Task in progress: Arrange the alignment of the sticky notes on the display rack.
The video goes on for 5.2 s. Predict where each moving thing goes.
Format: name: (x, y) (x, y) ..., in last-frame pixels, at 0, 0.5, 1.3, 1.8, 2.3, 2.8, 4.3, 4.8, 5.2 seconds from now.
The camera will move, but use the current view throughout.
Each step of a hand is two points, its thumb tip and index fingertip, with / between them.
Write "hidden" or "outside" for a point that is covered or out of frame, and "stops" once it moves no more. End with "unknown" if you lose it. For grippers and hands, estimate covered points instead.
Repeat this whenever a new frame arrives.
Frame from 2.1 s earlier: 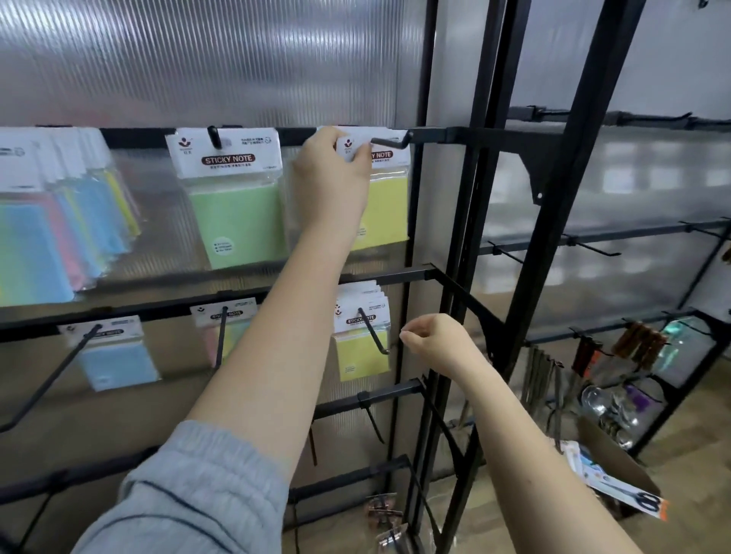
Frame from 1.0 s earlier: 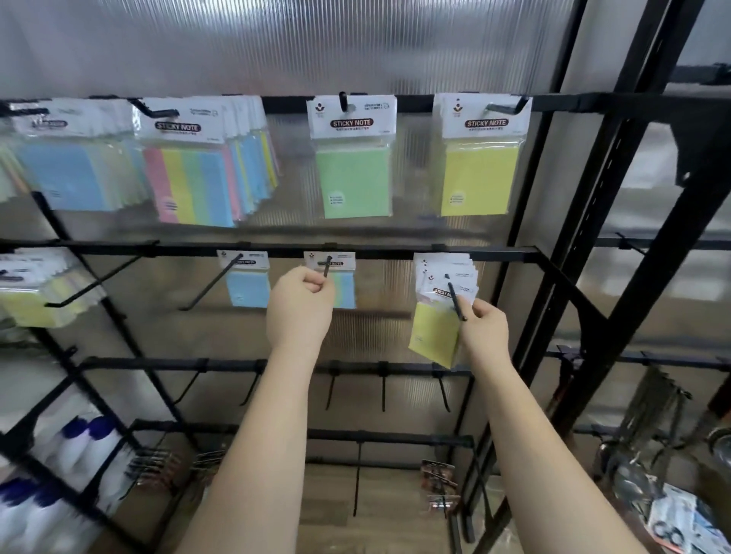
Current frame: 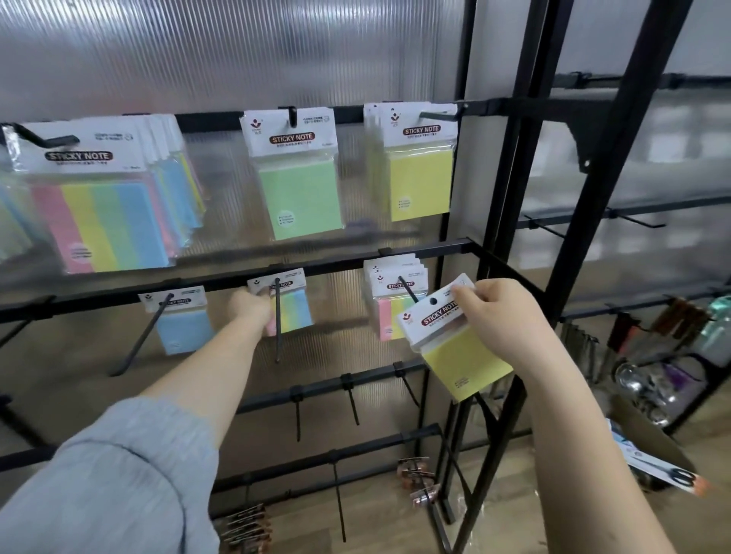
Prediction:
yellow sticky note pack: (457, 343) (440, 315) (443, 212) (456, 168) (418, 168) (424, 165) stops
rainbow striped sticky note pack: (283, 303) (276, 343) (251, 364) (250, 354) (243, 353) (206, 330) (76, 198) (88, 213) (114, 204)
left hand: (266, 290)/(255, 297) (245, 306)/(258, 322) (216, 298)/(230, 321) (207, 289)/(219, 311) (199, 289)/(212, 311) (156, 259)/(170, 293) outside outside (24, 142)/(38, 156)
right hand: (460, 283)/(462, 319) (448, 257)/(439, 286) (457, 144)/(455, 176) (474, 92)/(480, 142) (442, 105)/(444, 119) (403, 202)/(410, 179) (317, 335)/(300, 332) (322, 331)/(306, 330) (331, 328)/(317, 326)

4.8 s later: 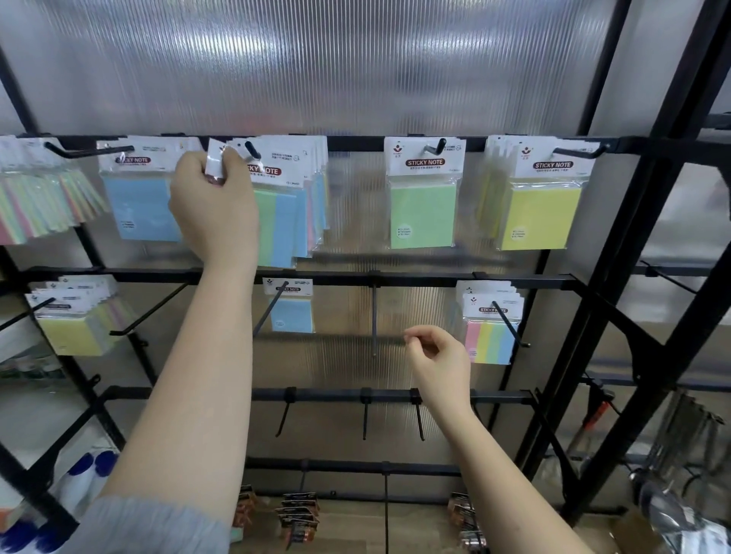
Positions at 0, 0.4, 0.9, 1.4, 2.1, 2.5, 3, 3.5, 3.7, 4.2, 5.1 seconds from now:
rainbow striped sticky note pack: (490, 330) (490, 330) (490, 330) (489, 330) (490, 343) (524, 378) (614, 396) (677, 404) (676, 403) (712, 376) (553, 355)
blue sticky note pack: hidden hidden hidden hidden hidden (496, 325) (496, 325) (505, 330) (507, 334) (537, 385) (374, 395)
left hand: (225, 151)/(227, 179) (238, 153)/(241, 163) (258, 226)/(235, 225) (342, 323)/(350, 320) (363, 334)/(367, 331) (374, 316)/(379, 314) (464, 301)/(455, 296) (481, 311)/(474, 314) (479, 310)/(482, 318) (493, 334)/(497, 359) (313, 325)/(322, 347)
right hand: (416, 338)/(402, 334) (423, 337)/(412, 332) (451, 340)/(440, 333) (504, 337)/(516, 326) (502, 327)/(496, 340) (553, 346)/(542, 377) (661, 352)/(670, 402) outside outside outside (564, 314)/(564, 327)

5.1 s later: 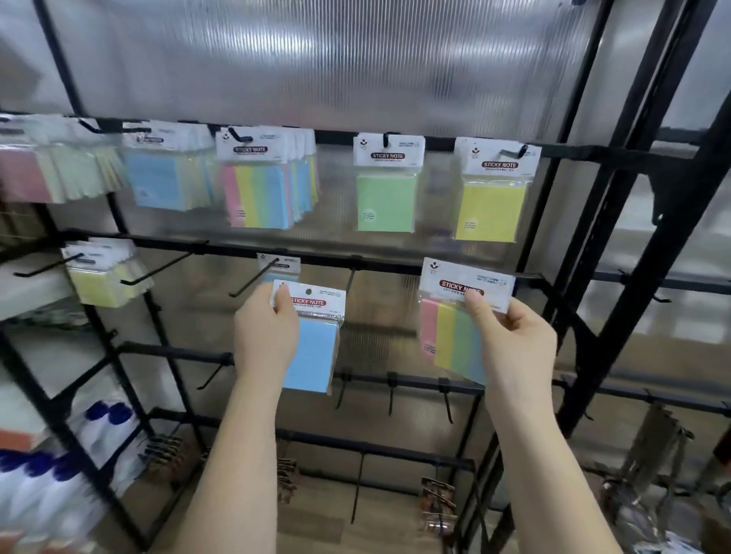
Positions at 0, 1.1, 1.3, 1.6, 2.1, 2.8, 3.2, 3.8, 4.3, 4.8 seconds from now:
rainbow striped sticky note pack: (459, 320) (239, 178) (237, 176) (246, 181) stops
blue sticky note pack: (311, 340) (100, 323) (101, 319) (97, 314) (63, 299) (64, 172) (88, 162) (73, 163) (75, 159) (97, 166)
left hand: (274, 283)/(282, 304) (86, 268)/(102, 287) (87, 266)/(104, 283) (86, 261)/(97, 284) (59, 247)/(60, 274) (44, 116)/(45, 150) (54, 105)/(75, 139) (64, 116)/(49, 148) (56, 110)/(52, 136) (68, 109)/(80, 140)
right hand: (472, 287)/(466, 295) (238, 132)/(232, 151) (242, 133)/(237, 153) (255, 138)/(256, 160) (252, 200)/(264, 178) (249, 265)/(249, 266) (257, 269)/(254, 269) (266, 281)/(264, 281) (274, 283)/(276, 283) (274, 277)/(275, 278)

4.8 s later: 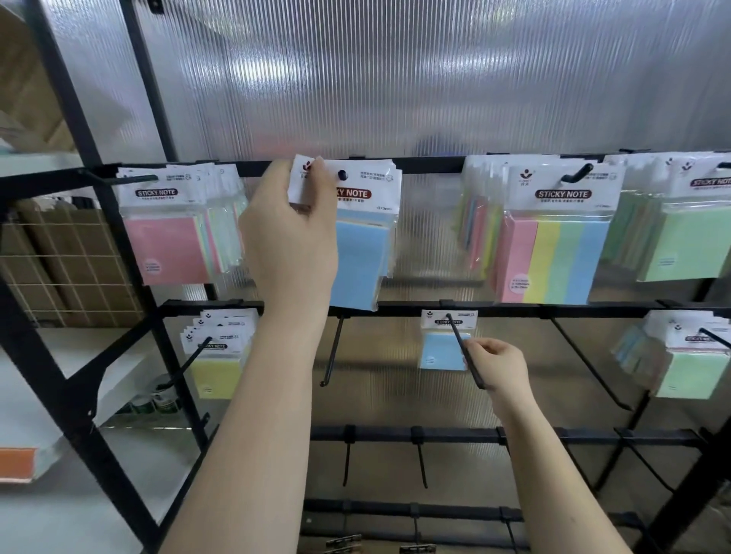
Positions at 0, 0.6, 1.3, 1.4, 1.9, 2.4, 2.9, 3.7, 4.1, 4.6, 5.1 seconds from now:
blue sticky note pack: (445, 340) (445, 340) (443, 340) (444, 342) (458, 371) (508, 428) (440, 395) (371, 393) (361, 399) (332, 368) (322, 310)
yellow sticky note pack: (217, 366) (217, 366) (217, 366) (217, 366) (217, 366) (217, 366) (217, 366) (223, 366) (219, 381) (163, 434) (127, 415)
left hand: (315, 156)/(318, 198) (330, 180)/(325, 198) (320, 261)/(320, 261) (321, 292)/(326, 295) (350, 309)/(356, 314) (336, 309)/(341, 313) (254, 334)/(260, 335) (210, 362)/(205, 366) (192, 370)/(194, 373) (133, 382)/(148, 401) (98, 351)/(104, 390)
right hand: (470, 342)/(461, 341) (473, 344)/(464, 341) (467, 333)/(465, 333) (462, 329)/(475, 332) (481, 344)/(478, 368) (505, 351)/(530, 389) (455, 321)/(448, 363) (379, 315)/(375, 358) (367, 321)/(353, 358) (354, 316)/(334, 338) (338, 268)/(328, 303)

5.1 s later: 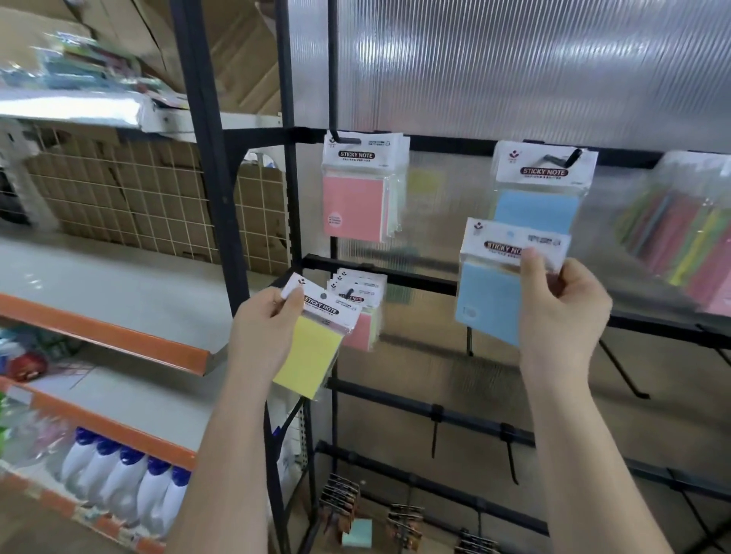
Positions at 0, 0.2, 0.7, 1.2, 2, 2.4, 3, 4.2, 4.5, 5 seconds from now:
blue sticky note pack: (503, 283) (531, 238) (556, 214) (542, 212) (531, 211) stops
yellow sticky note pack: (311, 339) (325, 332) (339, 334) (364, 326) (589, 355) outside outside outside outside outside
left hand: (297, 282)/(296, 315) (307, 279)/(312, 294) (326, 280)/(326, 293) (351, 270)/(356, 284) (600, 291)/(605, 310) outside outside outside outside outside
right hand: (535, 246)/(523, 277) (566, 189)/(567, 229) (593, 146)/(607, 191) (567, 163)/(584, 165) outside outside outside outside outside outside

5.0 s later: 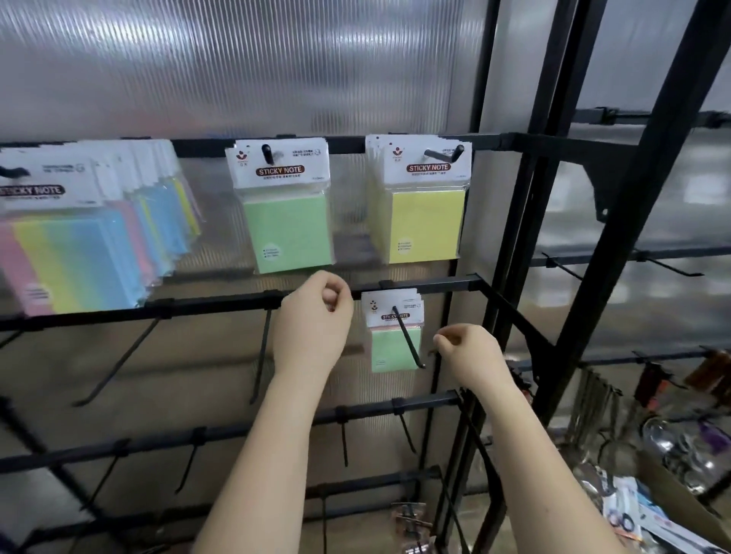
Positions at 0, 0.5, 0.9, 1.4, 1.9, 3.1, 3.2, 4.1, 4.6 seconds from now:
green sticky note pack: (395, 337) (395, 337) (391, 343) (413, 369) (461, 413) (563, 397) (568, 393) (523, 413) (380, 475)
pink sticky note pack: hidden hidden hidden (388, 333) (388, 333) (422, 347) (422, 345) (353, 456) outside
left hand: (341, 287)/(348, 292) (299, 337)/(307, 340) (288, 337)/(296, 341) (311, 333)/(317, 335) (374, 323)/(366, 319) (394, 331)/(402, 343) (393, 330)/(401, 338) (313, 371)/(329, 389) (109, 450)/(137, 470)
right hand: (440, 332)/(436, 328) (422, 333)/(425, 325) (411, 323)/(413, 336) (427, 340)/(421, 364) (461, 355)/(458, 384) (567, 333)/(565, 371) (575, 332)/(567, 368) (557, 352)/(531, 384) (393, 405)/(379, 430)

